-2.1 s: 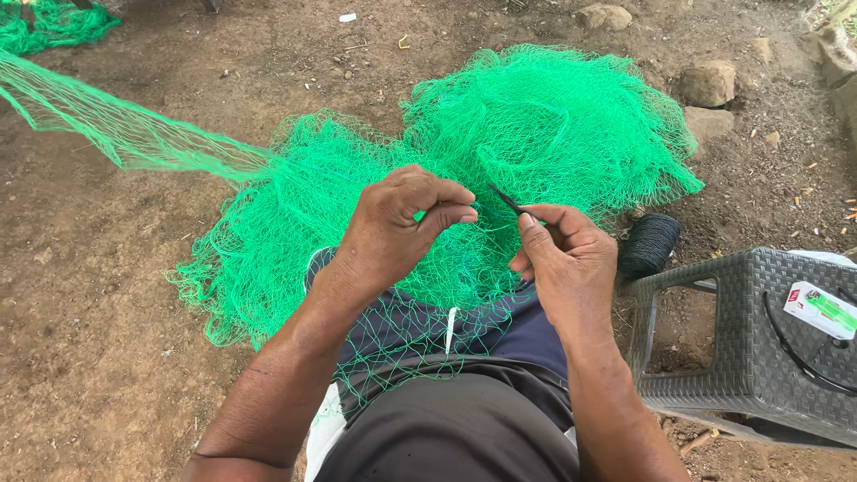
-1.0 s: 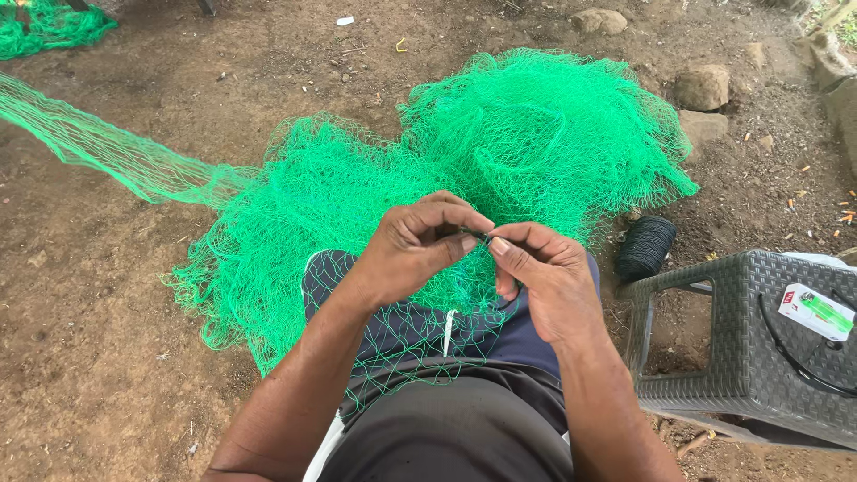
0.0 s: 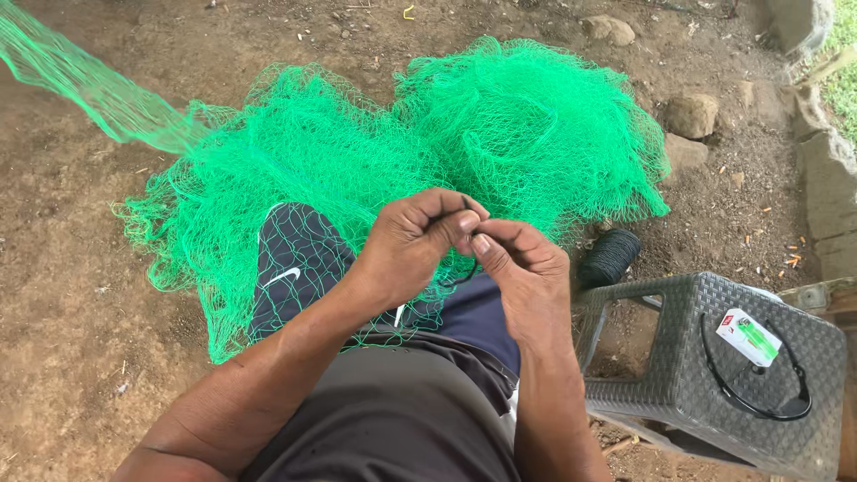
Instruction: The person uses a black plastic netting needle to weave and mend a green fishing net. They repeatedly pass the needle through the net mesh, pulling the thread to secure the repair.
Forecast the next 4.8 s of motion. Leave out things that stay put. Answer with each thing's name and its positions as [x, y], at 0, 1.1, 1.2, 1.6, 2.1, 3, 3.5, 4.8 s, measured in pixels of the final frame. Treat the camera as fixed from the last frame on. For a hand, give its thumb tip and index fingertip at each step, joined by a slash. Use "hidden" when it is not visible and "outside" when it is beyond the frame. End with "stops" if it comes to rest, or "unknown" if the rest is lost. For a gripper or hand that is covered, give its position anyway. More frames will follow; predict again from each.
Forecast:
black netting needle with cord: [477, 234] [565, 212] [565, 213] [508, 215] [468, 245] [457, 213] [485, 213] [499, 201]
green fishing net: [402, 177] [388, 176] [386, 175] [385, 183] [369, 166] [380, 165] [379, 163] [388, 232]
left hand: [470, 216]/[481, 221] [447, 242]/[451, 240] [446, 233]/[446, 235] [435, 267]/[434, 259] [441, 223]/[448, 217] [444, 188]/[461, 196] [445, 214]/[457, 204] [427, 212]/[426, 205]
right hand: [480, 243]/[477, 227] [564, 233]/[560, 225] [561, 235]/[558, 224] [514, 229]/[517, 219] [477, 254]/[474, 244] [491, 233]/[482, 214] [496, 234]/[491, 221] [509, 225]/[503, 214]

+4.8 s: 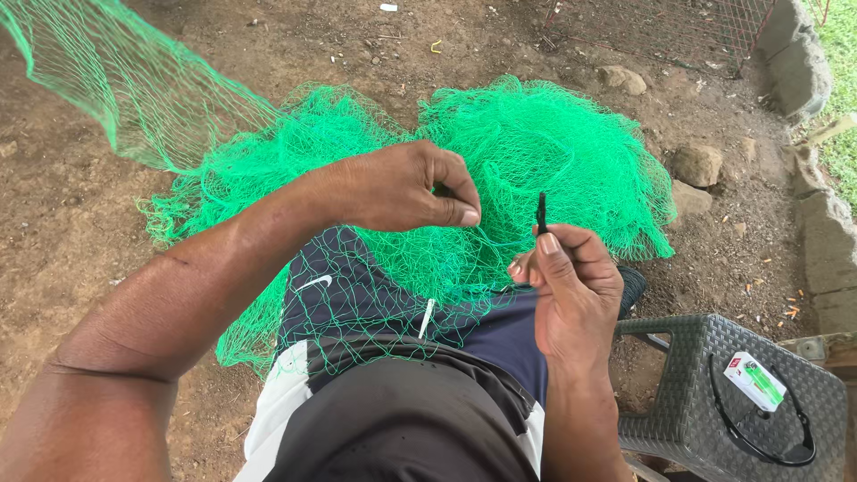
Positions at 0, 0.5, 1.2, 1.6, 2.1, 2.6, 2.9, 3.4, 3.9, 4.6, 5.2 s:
black netting needle with cord: [542, 220] [497, 224] [521, 219] [493, 187] [518, 198] [575, 205] [582, 201] [582, 197] [511, 226] [502, 192] [532, 210]
green fishing net: [435, 241] [437, 232] [433, 165] [458, 228] [429, 159] [449, 235] [446, 236] [447, 237] [459, 237] [458, 234] [450, 260]
left hand: [476, 225]/[472, 219] [471, 205]/[472, 200] [508, 226]/[519, 211] [493, 155]/[498, 169] [524, 204]/[521, 213] [488, 201]/[488, 196] [489, 210]/[492, 197] [492, 206]/[487, 202] [498, 195]/[505, 194] [504, 167]/[510, 175] [522, 202]/[525, 205]
right hand: [551, 243]/[545, 232] [509, 235]/[508, 228] [527, 229]/[524, 218] [535, 245]/[532, 231] [514, 227]/[512, 210] [566, 226]/[554, 218] [574, 223]/[563, 215] [577, 220]/[566, 210] [518, 238]/[514, 229] [538, 238]/[524, 227] [530, 231]/[526, 217]

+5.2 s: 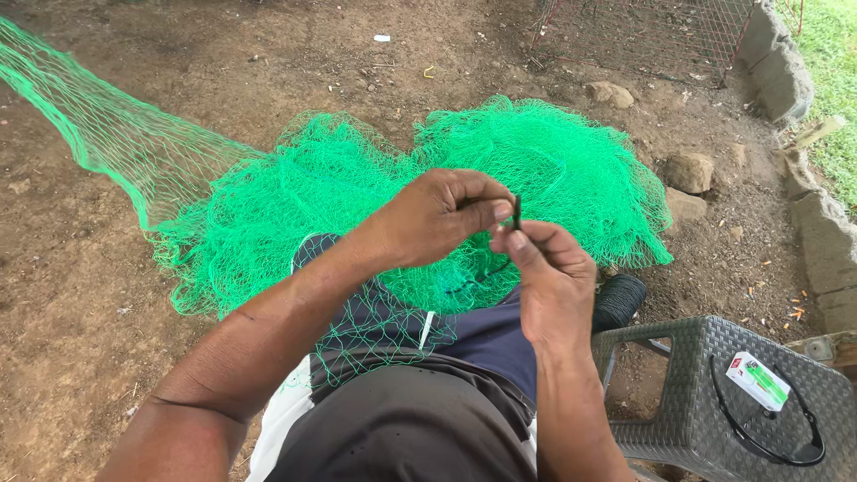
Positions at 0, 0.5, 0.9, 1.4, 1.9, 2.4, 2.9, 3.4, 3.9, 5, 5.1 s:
black netting needle with cord: [517, 218] [544, 213] [541, 210] [567, 209] [492, 236] [503, 210] [502, 215] [547, 209] [560, 209] [508, 224] [503, 229]
green fishing net: [442, 268] [439, 246] [439, 246] [438, 248] [447, 261] [451, 271] [447, 271] [435, 251] [417, 269] [449, 244] [448, 244]
left hand: [506, 211]/[510, 214] [469, 211]/[474, 206] [473, 214]/[470, 208] [472, 214]/[466, 216] [494, 207]/[495, 209] [498, 193]/[507, 199] [505, 198]/[509, 208] [471, 229]/[475, 219] [495, 218]/[494, 213] [473, 197]/[485, 184] [473, 196]/[484, 185]
right hand: [516, 238]/[512, 225] [547, 235]/[539, 226] [544, 229]/[537, 223] [567, 228]/[564, 218] [505, 248]/[500, 239] [524, 241]/[515, 234] [513, 237]/[508, 215] [546, 233]/[537, 225] [559, 232]/[555, 227] [521, 235]/[517, 225] [515, 239]/[512, 230]

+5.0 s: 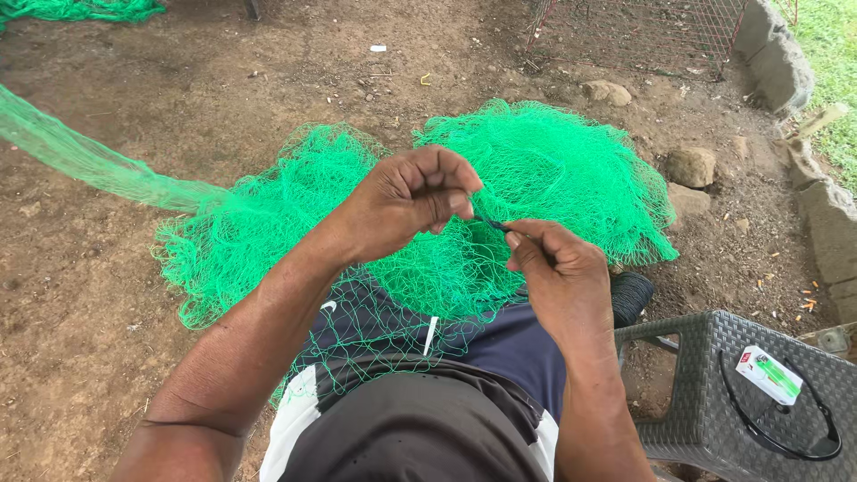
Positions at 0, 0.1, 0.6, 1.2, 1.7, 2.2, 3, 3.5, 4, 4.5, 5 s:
black netting needle with cord: [498, 225] [493, 230] [496, 221] [536, 202] [545, 192] [546, 187] [483, 222] [466, 197] [504, 207] [549, 190] [496, 220]
green fishing net: [439, 248] [438, 248] [436, 253] [434, 263] [432, 255] [432, 263] [438, 269] [433, 248] [432, 254] [424, 244] [438, 256]
left hand: [460, 200]/[472, 187] [461, 199]/[471, 188] [465, 216]/[473, 200] [469, 240]/[468, 232] [464, 215]/[456, 218] [460, 202]/[441, 216] [482, 222]/[496, 214] [460, 160]/[468, 185] [486, 198]/[493, 195] [466, 202]/[465, 202] [475, 197]/[479, 193]
right hand: [511, 236]/[507, 225] [506, 240]/[502, 231] [520, 235]/[513, 229] [541, 219]/[536, 215] [549, 213]/[541, 212] [551, 206]/[547, 202] [499, 229]/[491, 227] [531, 227]/[511, 219] [510, 222]/[504, 213] [549, 210]/[543, 204] [514, 227]/[504, 218]

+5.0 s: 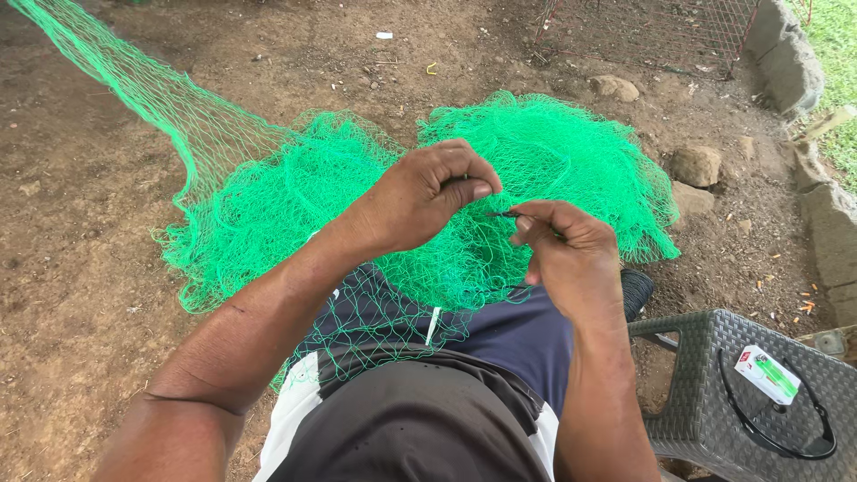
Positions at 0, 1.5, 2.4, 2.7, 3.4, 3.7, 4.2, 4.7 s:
black netting needle with cord: [508, 214] [569, 181] [503, 211] [520, 205] [512, 198] [548, 191] [538, 188] [510, 196]
green fishing net: [449, 248] [440, 233] [449, 245] [449, 258] [455, 251] [435, 227] [439, 230] [450, 249]
left hand: [488, 189]/[492, 186] [482, 190]/[486, 187] [499, 188]/[508, 184] [508, 208]/[517, 197] [511, 181]/[516, 185] [471, 191]/[474, 187] [483, 182]/[487, 180] [501, 195]/[518, 183]
right hand: [525, 221]/[515, 213] [569, 204]/[562, 198] [516, 221]/[512, 214] [528, 215]/[522, 206] [508, 212]/[506, 196] [547, 213]/[541, 202] [545, 200]/[537, 200] [524, 212]/[515, 207]

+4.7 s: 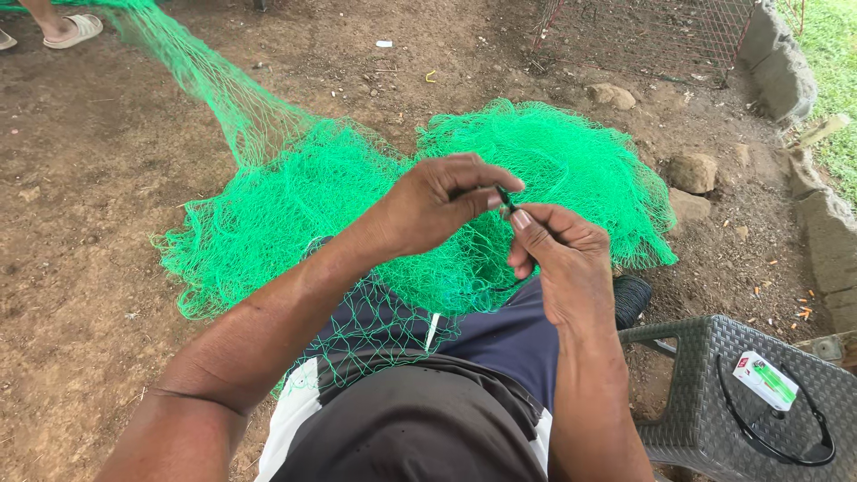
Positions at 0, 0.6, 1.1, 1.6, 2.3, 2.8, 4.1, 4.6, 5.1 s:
black netting needle with cord: [508, 202] [487, 180] [540, 191] [556, 181] [506, 202] [479, 173] [518, 205] [509, 207] [492, 186]
green fishing net: [449, 254] [448, 244] [437, 240] [437, 238] [448, 259] [441, 237] [444, 247] [448, 265] [444, 243]
left hand: [499, 201]/[515, 189] [487, 159]/[492, 173] [483, 202]/[487, 197] [473, 204]/[483, 186] [498, 197]/[510, 188] [480, 146]/[489, 159] [491, 193]/[488, 190] [500, 219]/[516, 202] [487, 164]/[492, 170]
right hand: [522, 218]/[512, 213] [527, 223]/[520, 204] [540, 218]/[535, 209] [561, 200]/[554, 201] [524, 215]/[518, 212] [518, 232]/[516, 218] [529, 217]/[528, 214] [523, 214]/[516, 207] [524, 231]/[530, 198]

